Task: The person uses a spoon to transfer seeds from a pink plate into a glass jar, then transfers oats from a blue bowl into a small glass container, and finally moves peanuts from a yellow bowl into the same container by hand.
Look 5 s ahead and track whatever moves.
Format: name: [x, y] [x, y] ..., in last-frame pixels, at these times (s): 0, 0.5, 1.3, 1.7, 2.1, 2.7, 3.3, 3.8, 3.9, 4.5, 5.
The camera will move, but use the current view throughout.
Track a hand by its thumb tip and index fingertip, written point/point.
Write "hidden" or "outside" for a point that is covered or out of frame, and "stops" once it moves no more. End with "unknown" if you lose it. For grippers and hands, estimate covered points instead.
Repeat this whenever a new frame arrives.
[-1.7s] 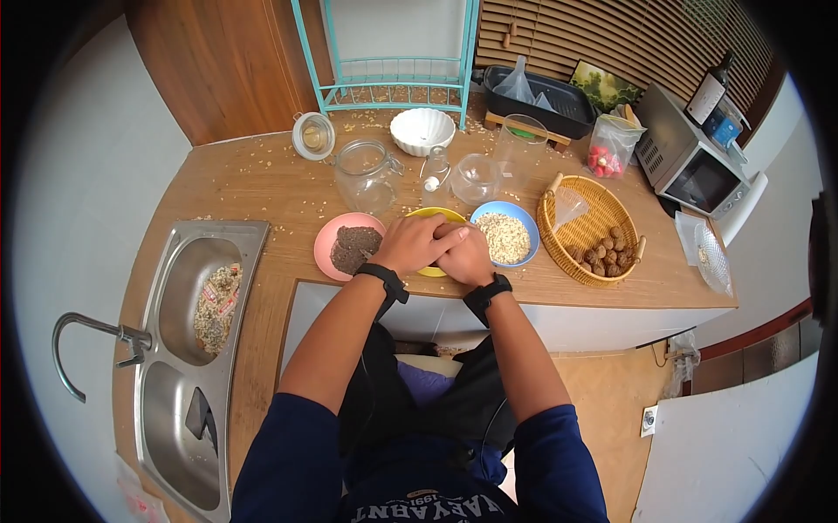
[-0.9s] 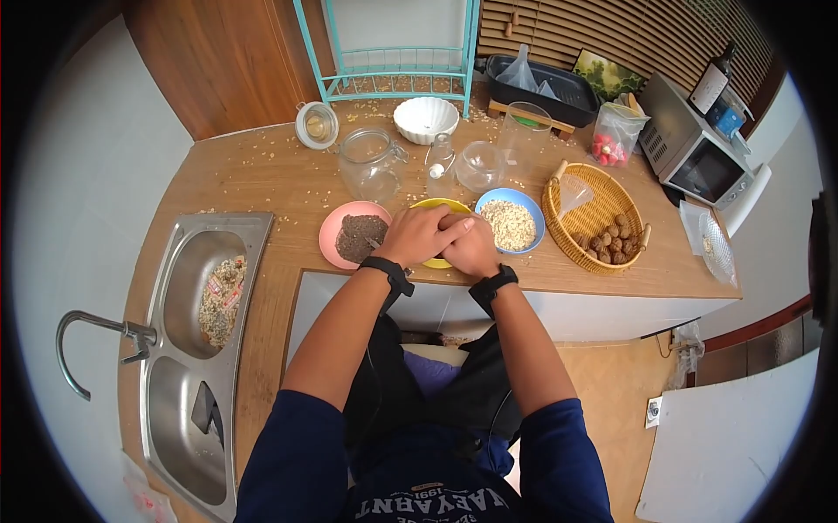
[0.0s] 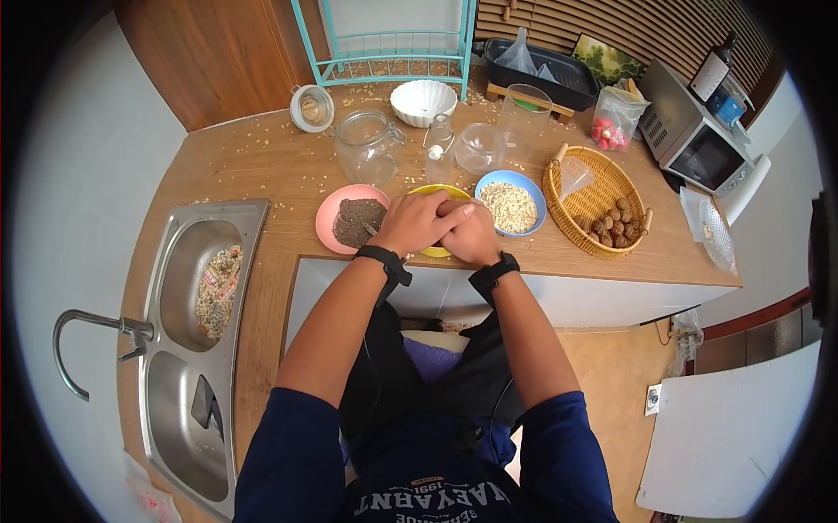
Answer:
yellow bowl: [439, 221] [436, 206] [438, 221] [437, 210] [434, 201] [437, 221] [437, 217] [434, 200] [434, 200] [436, 216] [435, 220]
left hand: [467, 210]/[446, 209] [465, 195]/[445, 195] [466, 210]/[444, 211] [465, 196]/[446, 195] [463, 189]/[443, 191] [467, 210]/[443, 211] [466, 205]/[445, 206] [464, 187]/[443, 189] [463, 187]/[443, 189] [466, 205]/[442, 207] [464, 210]/[442, 210]
right hand: [436, 221]/[437, 218] [433, 206]/[434, 204] [436, 218]/[436, 216] [434, 207]/[435, 207] [432, 200]/[433, 199] [435, 218]/[434, 217] [434, 215]/[435, 213] [430, 200]/[432, 198] [429, 200]/[433, 199] [433, 215]/[434, 213] [433, 219]/[433, 217]

